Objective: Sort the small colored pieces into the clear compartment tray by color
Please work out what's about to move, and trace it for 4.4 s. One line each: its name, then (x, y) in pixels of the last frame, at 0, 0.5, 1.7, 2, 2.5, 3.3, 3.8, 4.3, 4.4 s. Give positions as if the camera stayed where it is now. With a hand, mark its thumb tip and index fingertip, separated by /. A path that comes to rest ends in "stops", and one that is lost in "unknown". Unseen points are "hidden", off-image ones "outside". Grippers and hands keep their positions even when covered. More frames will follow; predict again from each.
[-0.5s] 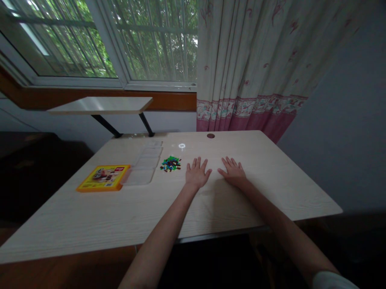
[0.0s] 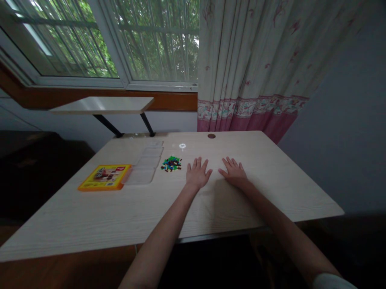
pile of small colored pieces: (172, 164) hidden (182, 164) (180, 165) (182, 164) (186, 166) (194, 171) (204, 180) (208, 181)
left hand: (212, 170)/(207, 160) (184, 158)/(183, 153) (184, 162)/(184, 158) (178, 161)/(179, 157) (180, 162)/(183, 157) (183, 164)/(185, 160) (192, 171)/(194, 166) (205, 180)/(205, 174) (209, 179)/(208, 174)

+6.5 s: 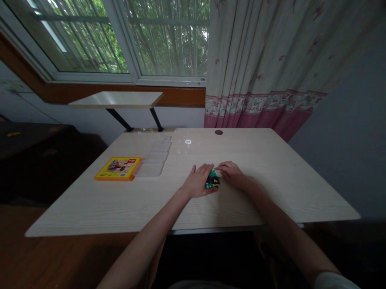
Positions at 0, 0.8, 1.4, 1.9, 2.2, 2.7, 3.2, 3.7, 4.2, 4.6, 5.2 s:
yellow-orange hinged case: (119, 169) (119, 169) (119, 169) (143, 160) (161, 154) (184, 146) (193, 145) (192, 151) stops
left hand: (217, 190)/(214, 165) (202, 175)/(204, 164) (118, 164)/(100, 168) unknown
right hand: (222, 172)/(215, 169) (222, 171)/(216, 169) (222, 171)/(217, 170) (222, 171)/(217, 170) (221, 171)/(217, 170) (206, 170)/(209, 145) (201, 160)/(205, 141) (201, 164)/(204, 148) (201, 164)/(206, 145) (203, 162)/(202, 150) (203, 153)/(203, 147)

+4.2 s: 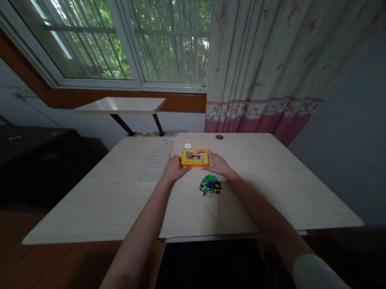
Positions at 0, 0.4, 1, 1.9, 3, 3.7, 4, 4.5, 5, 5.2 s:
clear plastic hinged box: (150, 175) (150, 175) (150, 175) (150, 175) (150, 175) (152, 171) (180, 159) (210, 157) (208, 161) (206, 162)
left hand: (190, 167)/(183, 161) (190, 167)/(184, 160) (186, 160)/(184, 162) (181, 162)/(182, 163) (180, 162)/(181, 162) (162, 174)/(142, 164) (185, 165)/(172, 150) (208, 167)/(199, 147) (206, 168)/(198, 153) (204, 164)/(197, 154)
right hand: (203, 169)/(207, 150) (205, 167)/(203, 155) (204, 158)/(205, 152) (206, 147)/(205, 147) (206, 147)/(205, 148) (223, 157)/(221, 157) (216, 166)/(216, 154) (217, 168)/(221, 150) (215, 172)/(216, 155) (215, 169)/(217, 151)

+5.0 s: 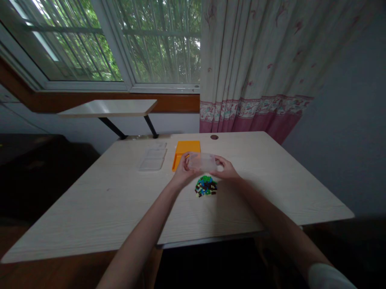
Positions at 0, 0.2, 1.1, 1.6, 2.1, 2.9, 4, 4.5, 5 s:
clear plastic hinged box: (202, 162) (200, 163) (204, 170) (207, 171) (204, 159) (212, 161) (205, 161) stops
clear plastic hinged box: (151, 164) (151, 164) (151, 164) (151, 164) (151, 164) (151, 164) (151, 164) (150, 163) (149, 156)
left hand: (199, 169)/(191, 154) (197, 165)/(190, 155) (207, 172)/(200, 159) (199, 170)/(202, 157) (200, 168)/(192, 156) (200, 172)/(200, 168) (197, 171)/(195, 172) (152, 161)/(139, 162) (148, 154)/(136, 153)
right hand: (210, 172)/(210, 156) (209, 170)/(211, 152) (215, 167)/(207, 160) (220, 155)/(213, 157) (214, 169)/(216, 148) (217, 170)/(222, 151) (211, 171)/(216, 151) (214, 167)/(218, 150) (218, 160)/(222, 147)

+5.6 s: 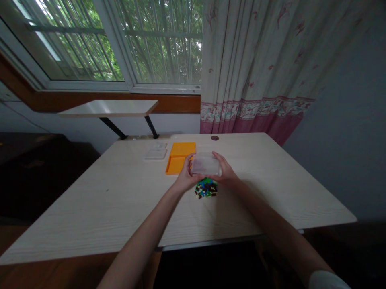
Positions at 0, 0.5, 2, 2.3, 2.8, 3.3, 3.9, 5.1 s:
clear plastic hinged box: (205, 164) (200, 166) (211, 176) (207, 162) (212, 163) (227, 161) (223, 161) (223, 160)
clear plastic hinged box: (155, 154) (155, 154) (155, 154) (155, 154) (155, 154) (155, 154) (155, 154) (160, 145)
left hand: (205, 175)/(194, 155) (204, 173)/(193, 162) (203, 182)/(205, 161) (202, 174)/(195, 156) (203, 174)/(197, 156) (197, 172)/(200, 170) (196, 171)/(197, 171) (162, 146)/(151, 139)
right hand: (208, 177)/(213, 152) (208, 177)/(203, 163) (223, 157)/(217, 158) (223, 161)/(218, 151) (221, 171)/(221, 154) (236, 169)/(236, 158) (230, 170)/(230, 159) (240, 151)/(243, 141)

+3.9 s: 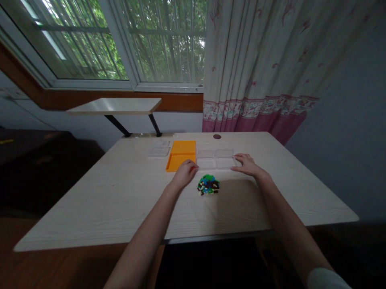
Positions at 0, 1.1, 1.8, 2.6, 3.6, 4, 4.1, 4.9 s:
clear plastic hinged box: (159, 152) (164, 142) (208, 161) (204, 166) (211, 171) (209, 160) (207, 158) (248, 146)
left hand: (198, 169)/(200, 168) (166, 143)/(155, 137) (204, 175)/(199, 154) (205, 174)/(197, 159) (202, 179)/(202, 161) (202, 176)/(196, 157) (201, 174)/(193, 156) (178, 149)/(176, 146)
right hand: (232, 168)/(232, 157) (242, 149)/(245, 140) (215, 174)/(216, 153) (211, 174)/(205, 166) (225, 158)/(218, 157) (225, 158)/(222, 145) (219, 168)/(221, 145) (254, 155)/(262, 136)

